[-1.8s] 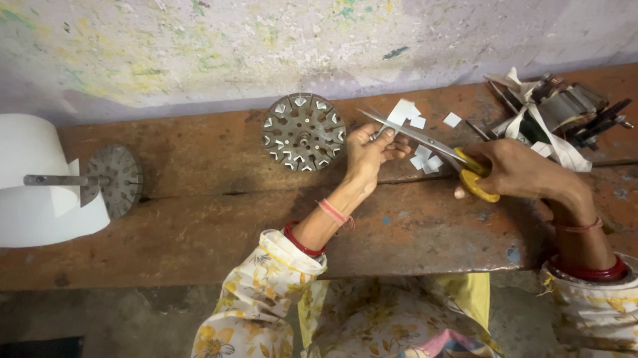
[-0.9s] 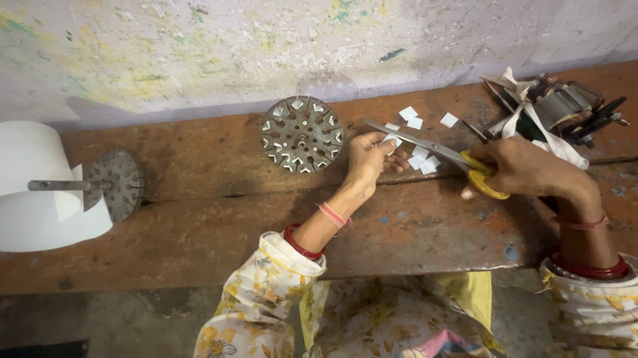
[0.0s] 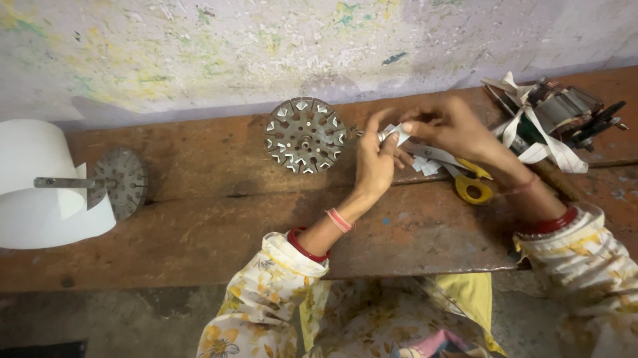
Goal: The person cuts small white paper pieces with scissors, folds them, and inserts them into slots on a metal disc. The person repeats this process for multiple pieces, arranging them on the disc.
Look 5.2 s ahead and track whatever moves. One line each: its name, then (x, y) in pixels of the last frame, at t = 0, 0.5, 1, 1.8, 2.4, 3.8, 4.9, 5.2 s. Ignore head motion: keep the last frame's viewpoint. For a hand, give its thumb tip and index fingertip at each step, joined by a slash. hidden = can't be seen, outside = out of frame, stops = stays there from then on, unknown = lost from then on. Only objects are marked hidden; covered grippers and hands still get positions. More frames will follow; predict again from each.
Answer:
left hand: (397, 135)/(392, 110) (392, 134)/(389, 125) (393, 133)/(390, 129) (394, 135)/(394, 133) (396, 138)/(396, 136) (391, 132)/(391, 126) stops

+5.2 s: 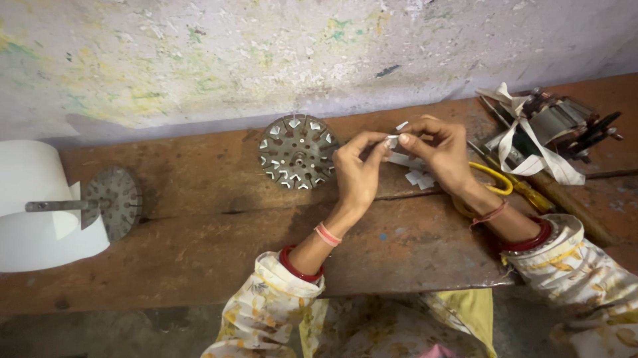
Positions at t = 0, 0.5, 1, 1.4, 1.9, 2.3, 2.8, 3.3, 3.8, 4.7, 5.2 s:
small folded white paper piece: (392, 141) (393, 143) (392, 145) (396, 147) (393, 151) (395, 152) (398, 155) (395, 137) (395, 147) stops
right hand: (401, 139)/(400, 135) (402, 140)/(402, 134) (399, 142)/(397, 137) (401, 143)/(402, 139) (398, 146)/(398, 144) (398, 146)/(399, 147) (401, 146)/(405, 152) (395, 148)/(393, 143) (401, 144)/(400, 138) (400, 143)/(402, 133) (397, 147)/(397, 137)

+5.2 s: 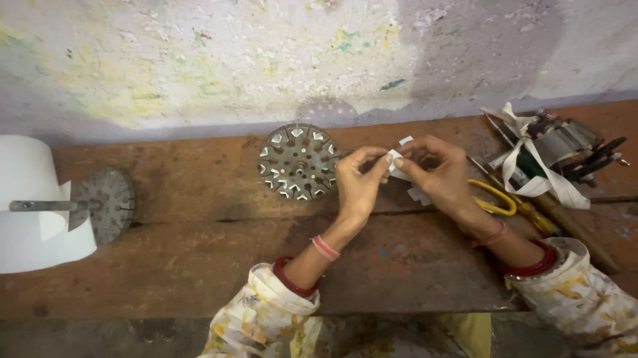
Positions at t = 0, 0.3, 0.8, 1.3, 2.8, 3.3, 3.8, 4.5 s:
left hand: (390, 156)/(391, 152) (391, 158)/(391, 152) (392, 162)/(393, 154) (394, 163)/(394, 155) (396, 159)/(397, 151) (396, 162)/(397, 155) (404, 165)/(404, 151) (400, 166)/(400, 155)
right hand: (398, 161)/(399, 151) (407, 153)/(398, 154) (406, 165)/(400, 159) (402, 166)/(398, 159) (412, 160)/(404, 156) (405, 165)/(401, 159) (408, 159)/(404, 156) (408, 158)/(406, 157)

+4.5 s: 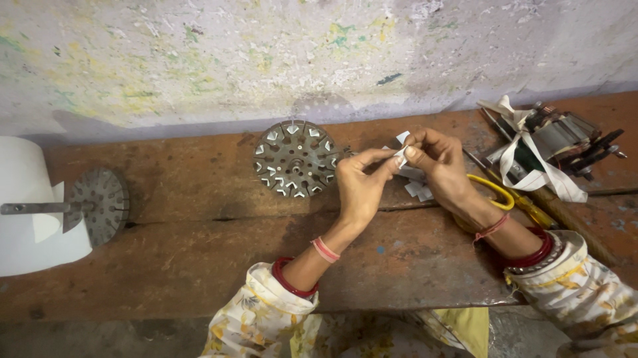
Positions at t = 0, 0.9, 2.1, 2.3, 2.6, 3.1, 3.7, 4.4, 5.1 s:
small folded white paper piece: (401, 156) (392, 154) (396, 151) (393, 148) (391, 146) (393, 149) (393, 154) stops
left hand: (398, 161)/(397, 150) (386, 153)/(385, 148) (395, 159)/(394, 147) (387, 152)/(386, 144) (387, 148)/(385, 140) (387, 153)/(387, 144) stops
right hand: (405, 152)/(403, 152) (401, 153)/(399, 147) (404, 151)/(402, 146) (408, 145)/(400, 145) (405, 150)/(400, 147) (404, 154)/(400, 149) (398, 157)/(396, 158) (391, 162)/(397, 159) (396, 158)/(394, 158)

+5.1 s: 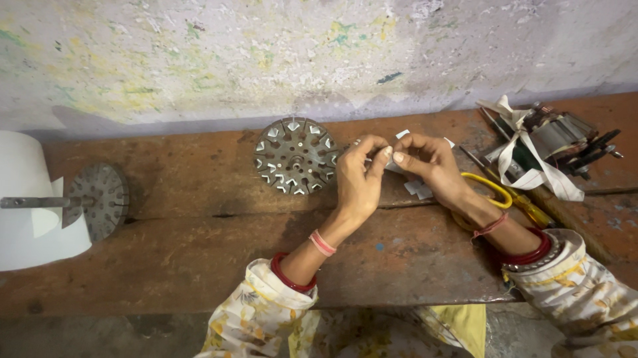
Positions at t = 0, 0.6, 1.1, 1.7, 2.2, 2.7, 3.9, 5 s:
right hand: (395, 157)/(393, 157) (391, 167)/(389, 161) (391, 168)/(388, 167) (398, 152)/(398, 149) (408, 142)/(402, 151) (402, 147)/(401, 144) (404, 156)/(401, 154) (404, 150)/(402, 146)

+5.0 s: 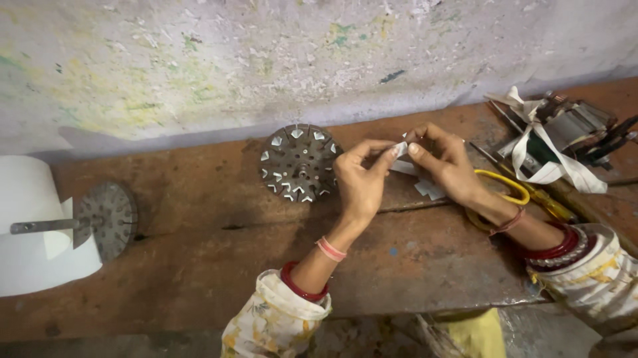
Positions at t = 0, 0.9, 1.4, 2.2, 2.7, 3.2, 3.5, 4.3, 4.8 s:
yellow-handled scissors: (452, 179) (452, 179) (452, 179) (447, 183) (452, 182) (472, 161) stops
small folded white paper piece: (401, 149) (412, 164) (390, 148) (381, 131) (402, 147) (397, 156) (387, 157) stops
left hand: (394, 151)/(394, 144) (408, 160)/(402, 157) (388, 147)/(381, 135) (374, 132)/(369, 120) (393, 147)/(391, 137) (393, 155)/(389, 142) (391, 164)/(384, 151) (371, 174)/(381, 157) (395, 198)/(386, 179)
right hand: (412, 149)/(409, 144) (416, 155)/(415, 156) (403, 168)/(409, 150) (430, 183)/(409, 161) (424, 191)/(407, 156) (434, 144)/(426, 114) (419, 148)/(417, 122) (415, 157)/(417, 132) (414, 161)/(416, 141)

